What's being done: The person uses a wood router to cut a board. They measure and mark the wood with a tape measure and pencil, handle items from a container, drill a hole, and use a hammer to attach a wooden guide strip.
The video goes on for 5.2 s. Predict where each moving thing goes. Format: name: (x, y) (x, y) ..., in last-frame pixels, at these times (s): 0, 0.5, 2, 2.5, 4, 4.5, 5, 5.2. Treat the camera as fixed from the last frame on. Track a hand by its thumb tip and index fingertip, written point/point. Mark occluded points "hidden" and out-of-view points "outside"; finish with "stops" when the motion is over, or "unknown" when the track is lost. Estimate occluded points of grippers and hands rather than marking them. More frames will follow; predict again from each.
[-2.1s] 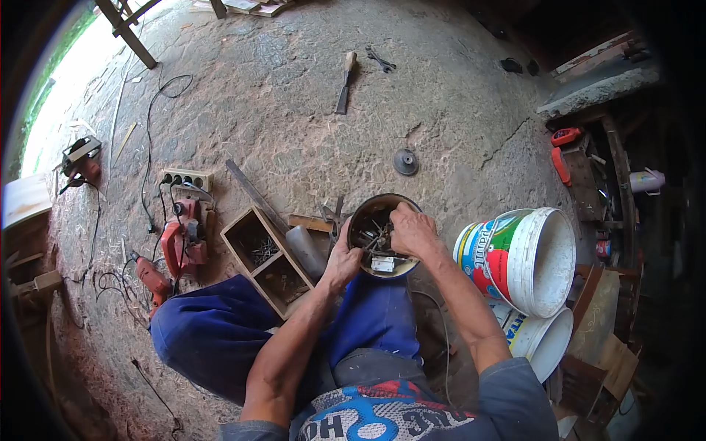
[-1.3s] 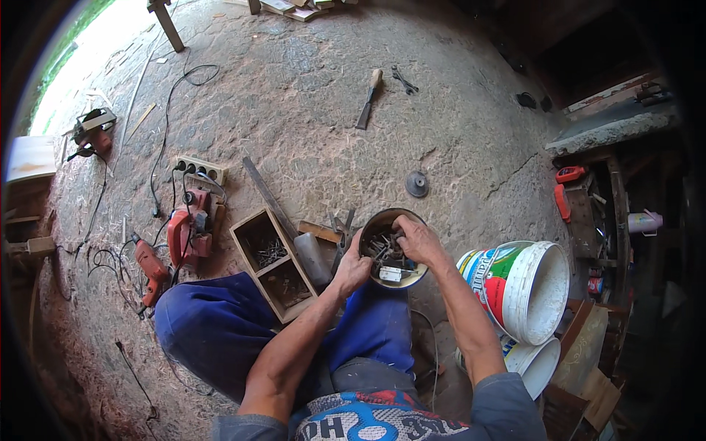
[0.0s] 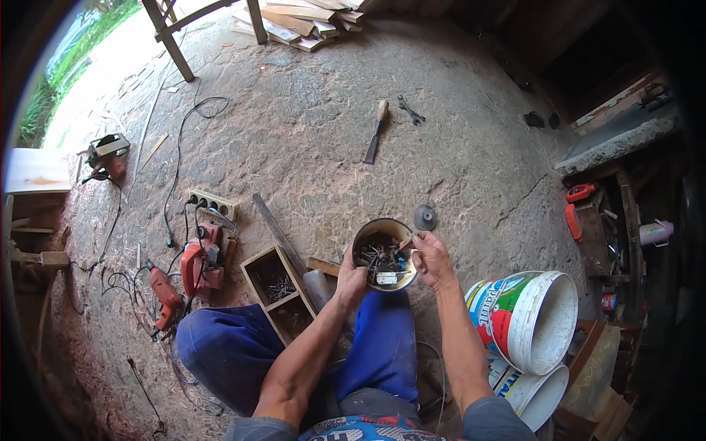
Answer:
round metal tin of hardware: (385, 255) (348, 209) (342, 212) stops
left hand: (371, 270)/(366, 239) (339, 225)/(335, 209) outside unknown
right hand: (415, 236)/(414, 238) (405, 221)/(404, 221) (276, 424)/(266, 399) (89, 432)/(94, 427) unknown

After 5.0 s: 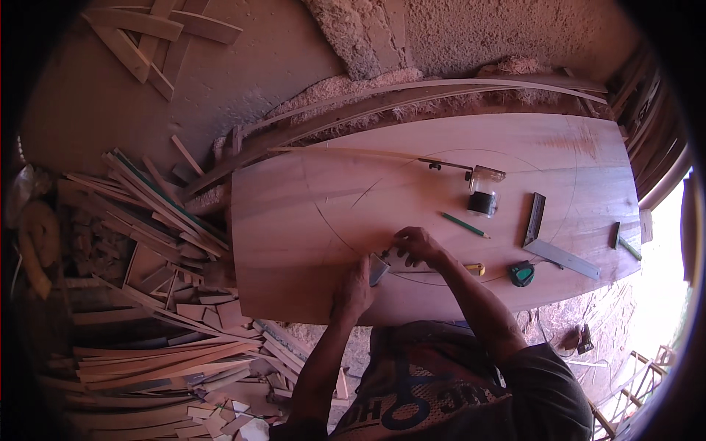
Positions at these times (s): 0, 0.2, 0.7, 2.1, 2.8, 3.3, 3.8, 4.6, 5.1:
left hand: (377, 284)/(365, 254) (383, 281)/(368, 251) (382, 280)/(364, 248) (424, 253)/(435, 230) (485, 417)/(498, 410) outside outside outside outside
right hand: (397, 242)/(398, 245) (425, 248)/(427, 243) (528, 252)/(526, 252) (412, 418)/(413, 414) (405, 426)/(402, 422) outside outside outside outside

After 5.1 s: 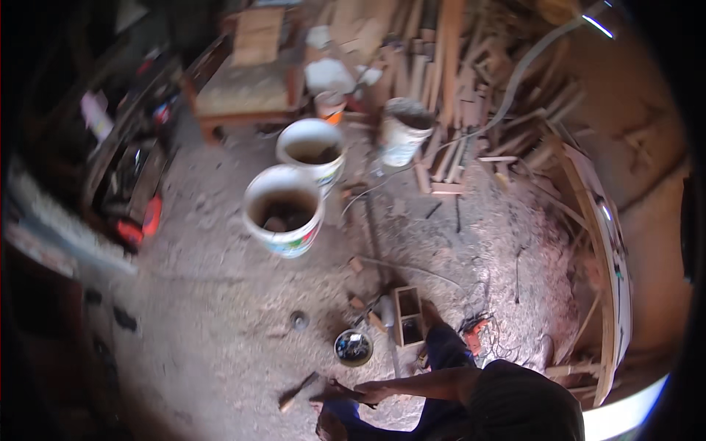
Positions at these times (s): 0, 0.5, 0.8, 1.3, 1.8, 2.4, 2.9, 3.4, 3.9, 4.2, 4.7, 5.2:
dark open-end wrench: (349, 390) (523, 238) (577, 228) (598, 209) (620, 228) (619, 234) (619, 233) (615, 236) (612, 233) (612, 222) (609, 232) (605, 236)
dark open-end wrench: (349, 391) (503, 285) (566, 209) (581, 178) (609, 189) (614, 216) (612, 230) (614, 229) (611, 226) (610, 222) (608, 216) (607, 216)
left hand: (333, 408)/(331, 411) (496, 244)/(491, 251) (558, 216)/(556, 217) (577, 183)/(575, 186) (606, 194)/(604, 198) (612, 209)/(608, 212) (608, 234)/(608, 235) (602, 228)/(603, 221) stops
right hand: (353, 403)/(355, 401) (514, 254)/(507, 255) (569, 236)/(563, 239) (591, 212)/(589, 213) (617, 229)/(616, 231) (617, 237)/(615, 236) (616, 231)/(613, 234) (611, 238)/(613, 237) (607, 233)/(609, 232) (607, 218)/(607, 220) (603, 228)/(602, 226) (599, 234)/(598, 234)

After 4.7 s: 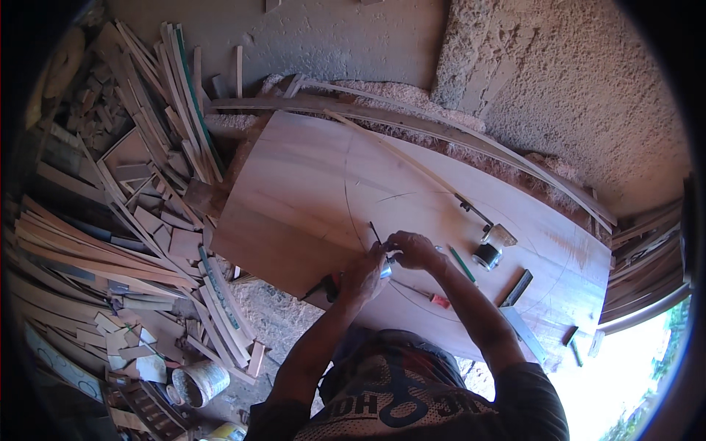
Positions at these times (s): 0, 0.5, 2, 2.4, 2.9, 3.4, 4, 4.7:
dark open-end wrench: (410, 251) (413, 251) (408, 261) (410, 265) (403, 267) (390, 252) (381, 231) (386, 220)
left hand: (383, 275)/(383, 246) (385, 275)/(380, 248) (379, 261)/(379, 242) (381, 260)/(380, 243) (381, 261)/(380, 243) (381, 265)/(380, 245) (379, 275)/(380, 246) (378, 269)/(376, 238)
right hand: (393, 254)/(389, 245) (399, 261)/(397, 256) (410, 257)/(411, 257) (410, 267)/(410, 265) (402, 270)/(403, 268) (389, 249)/(394, 250) (378, 236)/(378, 229) (373, 221)/(379, 217)

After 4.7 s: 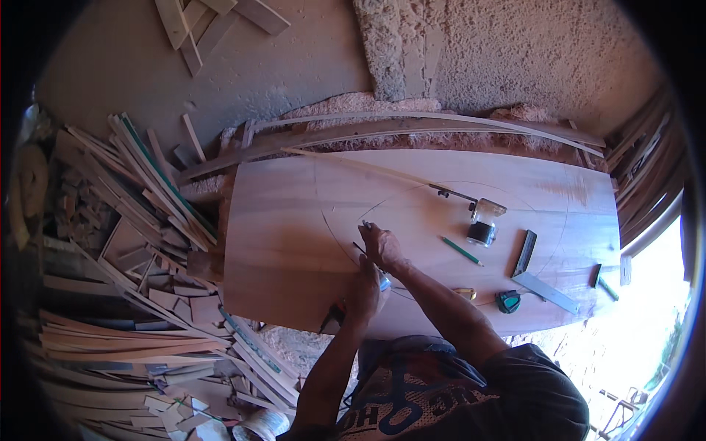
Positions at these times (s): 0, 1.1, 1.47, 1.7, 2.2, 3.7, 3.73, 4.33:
silver and red trim router: (370, 292) (372, 300) (370, 296) (384, 301) (408, 306) (428, 305) (428, 304) (442, 314)
small router bit: hidden (390, 275) (376, 252) (390, 248) (424, 258) hidden hidden hidden
dark open-end wrench: (371, 234) (392, 240) (409, 244) (420, 247) stops
dark open-end wrench: (363, 251) (391, 240) (406, 246) stops
clear router base with wooden guide strip: (484, 222) (484, 222) (484, 222) (484, 222) (484, 222) (463, 253) (463, 252) (456, 259)
left hand: (380, 281)/(368, 254) (377, 314)/(364, 285) (383, 298)/(373, 281) (393, 294)/(387, 277) (423, 306)/(418, 284) (444, 308)/(428, 272) (443, 307)/(427, 270) (458, 320)/(439, 287)
right hand: (360, 239)/(364, 233) (382, 240)/(375, 232) (414, 259)/(414, 241) (467, 251)/(469, 239) (497, 212)/(500, 195) (468, 242)/(470, 228) (467, 243)/(470, 228) (497, 280)/(485, 212)

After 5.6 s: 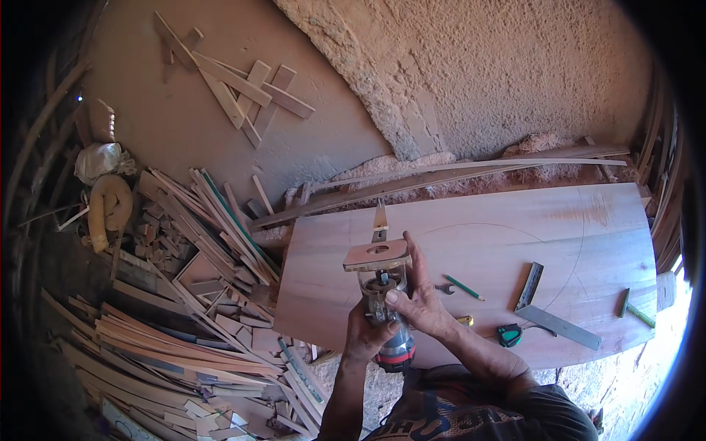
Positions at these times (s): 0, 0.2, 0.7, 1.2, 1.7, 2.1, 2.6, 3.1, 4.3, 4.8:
silver and red trim router: (389, 331) (391, 331) (395, 331) (399, 330) (400, 328) (400, 327) (393, 326) (396, 328) (340, 326) (332, 345)
small router bit: (383, 275) (385, 276) (392, 279) (399, 277) (400, 277) (399, 275) (385, 281) (389, 279) (315, 280) (306, 297)
clear router base with wooden guide strip: (379, 279) (382, 280) (390, 282) (397, 280) (398, 279) (397, 278) (385, 283) (389, 281) (318, 285) (309, 301)
red and yellow screwdriver: (463, 321) (463, 321) (463, 321) (463, 321) (463, 321) (463, 321) (463, 321) hidden (447, 325) (427, 317)
left hand: (398, 325)/(392, 291) (399, 325)/(394, 290) (401, 328)/(402, 296) (406, 326)/(408, 297) (408, 324)/(409, 294) (408, 324)/(408, 295) (403, 325)/(398, 301) (404, 324)/(401, 294) (341, 323)/(338, 302) (330, 345)/(334, 315)
right hand: (387, 298)/(412, 234) (389, 297)/(414, 234) (397, 300)/(420, 238) (405, 298)/(424, 236) (407, 297)/(425, 236) (406, 296)/(424, 237) (440, 274)/(445, 231) (408, 306)/(406, 264) (458, 332)/(451, 323) (456, 320)/(436, 304)

